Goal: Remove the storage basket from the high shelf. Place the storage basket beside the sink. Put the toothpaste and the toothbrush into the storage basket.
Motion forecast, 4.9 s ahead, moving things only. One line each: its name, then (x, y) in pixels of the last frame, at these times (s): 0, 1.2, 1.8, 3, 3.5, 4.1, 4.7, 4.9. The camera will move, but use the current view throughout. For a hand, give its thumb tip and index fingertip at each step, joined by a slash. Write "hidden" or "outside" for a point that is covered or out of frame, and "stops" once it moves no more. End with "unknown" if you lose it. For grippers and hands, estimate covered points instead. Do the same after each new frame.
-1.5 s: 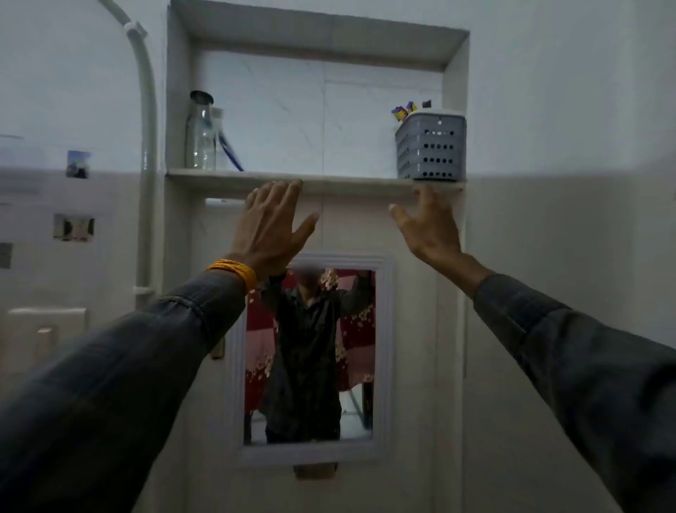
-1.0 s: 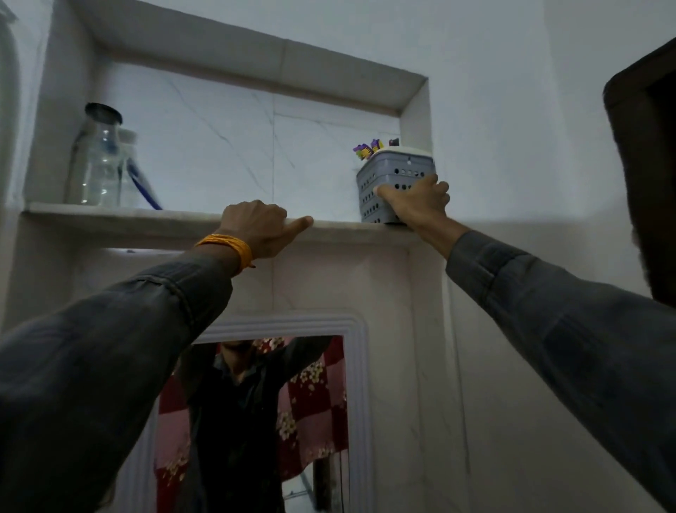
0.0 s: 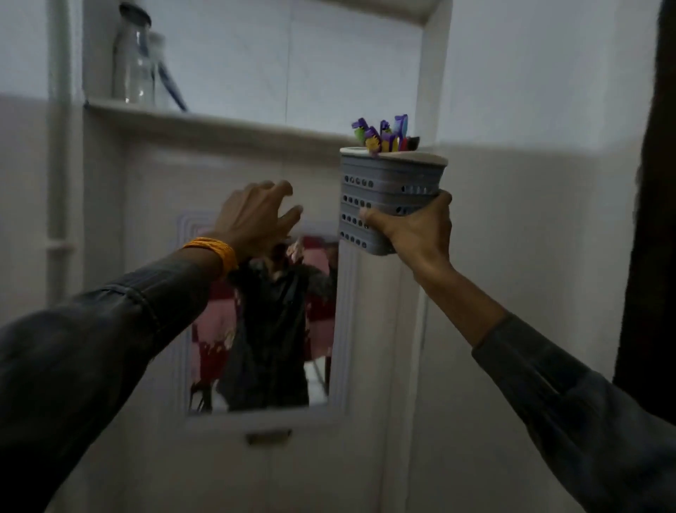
gray perforated storage basket: (390, 199) outside outside outside outside outside outside outside
small red toothpaste tube: hidden outside (228, 511) hidden hidden hidden hidden hidden
left hand: (301, 204)/(288, 190) outside (233, 511)/(227, 506) outside outside outside/(301, 510) outside outside
right hand: (358, 211)/(416, 191) outside outside outside outside outside outside outside

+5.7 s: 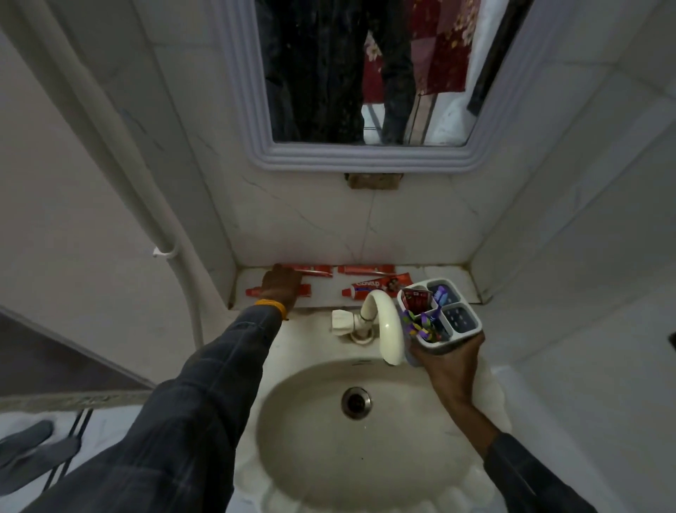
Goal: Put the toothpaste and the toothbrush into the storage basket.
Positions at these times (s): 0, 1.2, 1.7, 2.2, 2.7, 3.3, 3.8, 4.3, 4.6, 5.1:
gray perforated storage basket: (437, 317) (438, 320) (438, 319) (437, 317) (438, 321) (438, 325) (437, 320) (437, 319) (438, 322) (446, 332)
small red toothpaste tube: (279, 291) hidden (444, 286) (442, 286) hidden hidden hidden hidden hidden hidden
red and blue printed toothpaste tube: (377, 287) hidden (389, 283) (377, 251) (456, 260) (455, 288) stops
small red toothpaste tube: (367, 270) (367, 270) (367, 270) (367, 270) (367, 270) (367, 270) (377, 268) (379, 253) (431, 218) (486, 326)
left hand: (305, 284)/(299, 273) (435, 279)/(426, 275) (372, 290)/(368, 279) (375, 248)/(365, 247) (454, 261)/(445, 258) (440, 280)/(436, 278) (367, 267)/(362, 265) (368, 270)/(361, 262) (432, 239)/(427, 227) (466, 302)/(471, 302)

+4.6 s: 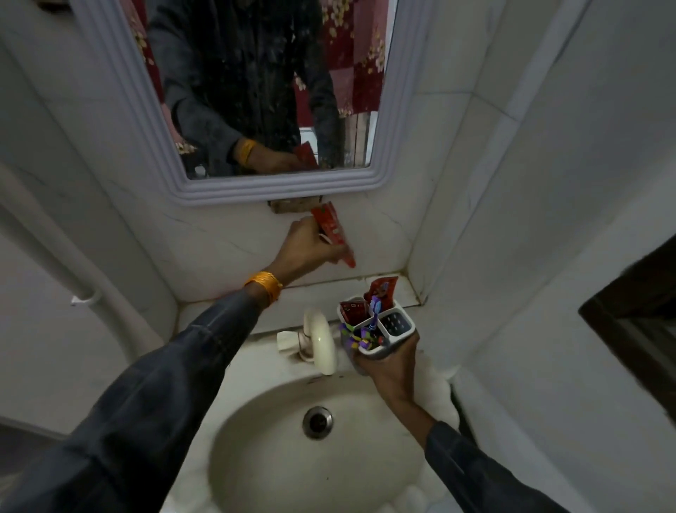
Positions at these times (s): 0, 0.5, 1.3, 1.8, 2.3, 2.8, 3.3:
gray perforated storage basket: (376, 328) (382, 336) (378, 328) (377, 328) (384, 339) (387, 336) (401, 273)
large red toothpaste tube with white cap: (354, 312) (355, 313) (357, 315) (356, 315) (365, 292) (374, 270) (383, 248)
red and blue printed toothpaste tube: (382, 292) (384, 294) (387, 296) (386, 296) (389, 294) (393, 291) (417, 236)
small red toothpaste tube: (334, 234) (430, 331) (367, 311) (382, 323) (408, 344) hidden hidden
small red toothpaste tube: (244, 296) (244, 296) (246, 306) (318, 258) (399, 310) (403, 322) (424, 262)
left hand: (350, 252)/(344, 242) (394, 305)/(397, 305) (267, 300)/(264, 294) (317, 251)/(314, 244) (392, 308)/(391, 310) (395, 320)/(391, 312) (345, 252)/(334, 231)
right hand: (348, 353)/(394, 318) (350, 353)/(390, 317) (352, 363)/(394, 323) (350, 358)/(394, 322) (347, 354)/(387, 316) (350, 348)/(387, 325) (372, 285)/(421, 262)

